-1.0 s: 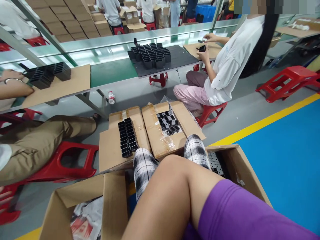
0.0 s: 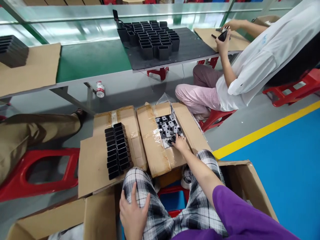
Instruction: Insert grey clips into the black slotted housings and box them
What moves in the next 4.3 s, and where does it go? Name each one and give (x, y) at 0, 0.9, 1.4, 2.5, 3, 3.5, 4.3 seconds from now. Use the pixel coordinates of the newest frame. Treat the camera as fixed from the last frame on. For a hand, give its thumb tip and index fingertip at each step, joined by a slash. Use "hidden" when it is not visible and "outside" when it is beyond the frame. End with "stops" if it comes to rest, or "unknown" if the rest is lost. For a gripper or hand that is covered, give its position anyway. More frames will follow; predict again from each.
left hand: (145, 192)/(133, 184) (146, 194)/(134, 185) (145, 193)/(135, 185) (165, 152)/(158, 144) (164, 153)/(162, 148) (165, 154)/(164, 148) (165, 154)/(165, 149)
right hand: (173, 142)/(175, 135) (170, 134)/(169, 130) (168, 139)/(167, 133) (167, 145)/(166, 142) (166, 134)/(168, 136) (168, 135)/(170, 131) (175, 129)/(177, 125)

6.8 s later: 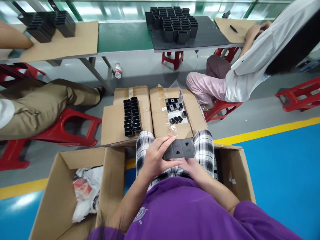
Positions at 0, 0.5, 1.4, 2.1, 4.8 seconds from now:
row of four black plastic housings: (178, 149) (181, 162) (187, 163) (187, 166) (187, 163)
left hand: (180, 159)/(175, 137) (183, 173)/(183, 152) (190, 182)/(180, 152) (189, 191)/(172, 154) (191, 182)/(188, 150)
right hand: (177, 140)/(171, 134) (180, 156)/(170, 153) (194, 157)/(175, 145) (192, 159)/(177, 151) (179, 175)/(172, 162)

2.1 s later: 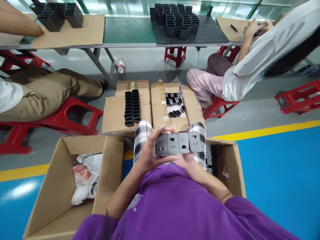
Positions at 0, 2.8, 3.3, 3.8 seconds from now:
row of four black plastic housings: (178, 143) (178, 142) (184, 137) (190, 136)
left hand: (177, 161)/(163, 126) (180, 156)/(179, 127) (182, 152)/(181, 121) (184, 149)/(179, 121)
right hand: (183, 138)/(170, 132) (171, 152)/(165, 142) (187, 132)/(174, 129) (195, 128)/(175, 119)

